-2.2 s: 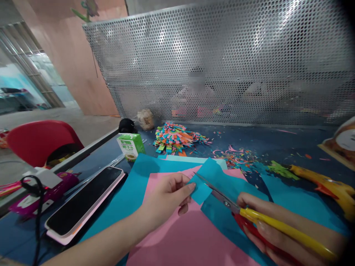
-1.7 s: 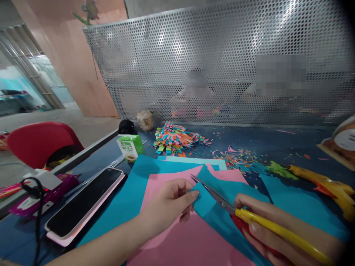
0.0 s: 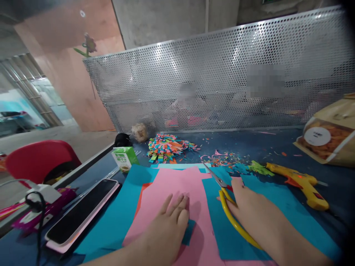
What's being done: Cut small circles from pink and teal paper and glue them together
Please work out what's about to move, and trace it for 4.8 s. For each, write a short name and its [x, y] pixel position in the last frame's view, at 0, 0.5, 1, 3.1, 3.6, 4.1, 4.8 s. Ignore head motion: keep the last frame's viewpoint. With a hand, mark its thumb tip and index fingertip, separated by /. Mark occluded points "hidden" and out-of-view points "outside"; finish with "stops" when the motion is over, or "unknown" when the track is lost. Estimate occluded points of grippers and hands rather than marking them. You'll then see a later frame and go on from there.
yellow and red handled scissors: hidden [219, 186] [216, 188] hidden hidden [228, 204] [230, 201]
small teal paper cutout: [189, 231] [188, 188] hidden [174, 153] [191, 167] [192, 170] [191, 165]
left hand: [183, 235]/[190, 217] [187, 181]/[186, 186] [200, 256]/outside [173, 156]/[172, 170] [197, 171]/[190, 183] [198, 171]/[195, 184] [197, 170]/[187, 185]

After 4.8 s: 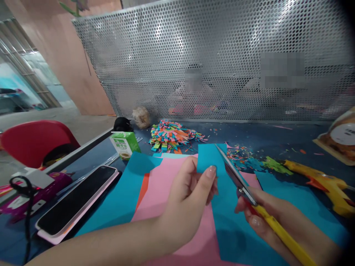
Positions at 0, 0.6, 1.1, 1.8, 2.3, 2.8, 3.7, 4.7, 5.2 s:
yellow and red handled scissors: [254, 205] [257, 201] [259, 197] [261, 192] [256, 195] [258, 195] [260, 192] [260, 191] [257, 193]
left hand: [220, 166]/[204, 183] [219, 165]/[203, 174] [210, 155]/[198, 160] [210, 155]/[201, 160] [219, 160]/[201, 163] [230, 168]/[209, 169] [216, 160]/[205, 158] [222, 162]/[201, 163] [221, 164]/[201, 162]
right hand: [235, 211]/[247, 224] [236, 206]/[241, 210] unknown

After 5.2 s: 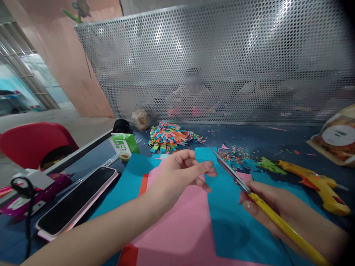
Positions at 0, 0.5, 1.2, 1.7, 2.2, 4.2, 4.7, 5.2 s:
yellow and red handled scissors: [251, 192] [248, 194] [250, 194] [249, 195] hidden hidden [247, 201] hidden
small teal paper cutout: [205, 157] [199, 150] [208, 162] [208, 163] [208, 163] [198, 173] [196, 168] [201, 174]
left hand: [216, 164]/[197, 162] [208, 155]/[192, 161] [218, 167]/[202, 168] [219, 168]/[203, 171] [219, 170]/[204, 171] [205, 178]/[195, 182] [197, 171]/[194, 174] [203, 177]/[198, 180]

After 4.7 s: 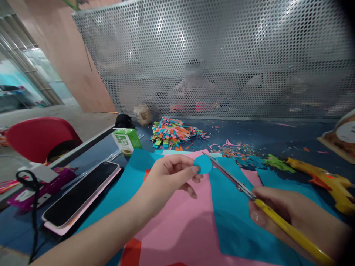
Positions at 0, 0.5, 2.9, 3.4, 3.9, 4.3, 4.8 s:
yellow and red handled scissors: [254, 199] hidden hidden hidden [258, 200] [266, 201] [251, 198]
small teal paper cutout: [202, 165] [207, 171] [188, 208] stops
curved teal paper offcut: hidden hidden [218, 199] [212, 202] [214, 190] [215, 203] [190, 161]
left hand: [203, 167]/[199, 171] [209, 174]/[204, 177] [215, 188]/[216, 183] [209, 187]/[213, 188] [216, 194]/[218, 186] [244, 224]/[232, 227] [198, 171]/[199, 190]

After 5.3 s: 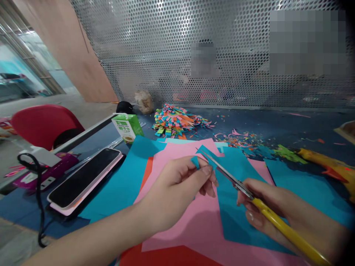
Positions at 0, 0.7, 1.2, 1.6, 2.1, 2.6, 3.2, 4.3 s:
yellow and red handled scissors: [252, 199] [252, 200] [252, 200] [251, 199] [247, 199] [250, 184] [334, 137] [246, 170]
curved teal paper offcut: [201, 157] [201, 158] [200, 157] [199, 157] [205, 164] [201, 163] hidden [240, 132]
left hand: [212, 167]/[217, 189] [213, 166]/[229, 186] [213, 169]/[224, 194] [211, 167]/[218, 189] [218, 173]/[224, 199] [205, 167]/[203, 189] [244, 134]/[241, 128] [182, 197]/[185, 199]
right hand: [234, 208]/[240, 209] [235, 209]/[242, 212] [234, 208]/[245, 214] [233, 210]/[259, 219] [229, 211]/[250, 219] [235, 191]/[261, 203] [314, 129]/[294, 151] [232, 176]/[255, 183]

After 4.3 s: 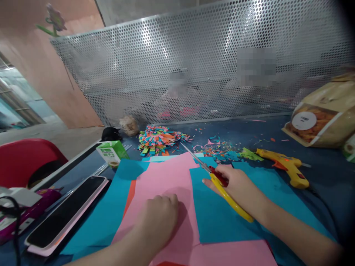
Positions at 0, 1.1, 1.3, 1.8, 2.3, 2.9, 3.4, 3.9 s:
yellow and red handled scissors: [212, 176] [219, 196] [221, 197] stops
left hand: [166, 211]/[171, 213] [176, 177]/[169, 183] [176, 177]/[167, 186] [175, 176]/[167, 187] [175, 177]/[167, 188] [174, 176]/[167, 185] [171, 176]/[166, 182] [172, 175]/[170, 178]
right hand: [203, 183]/[219, 185] [204, 205]/[211, 205] [205, 207]/[212, 208] [206, 212]/[214, 216] [208, 210]/[217, 216] [207, 207]/[222, 215] unknown

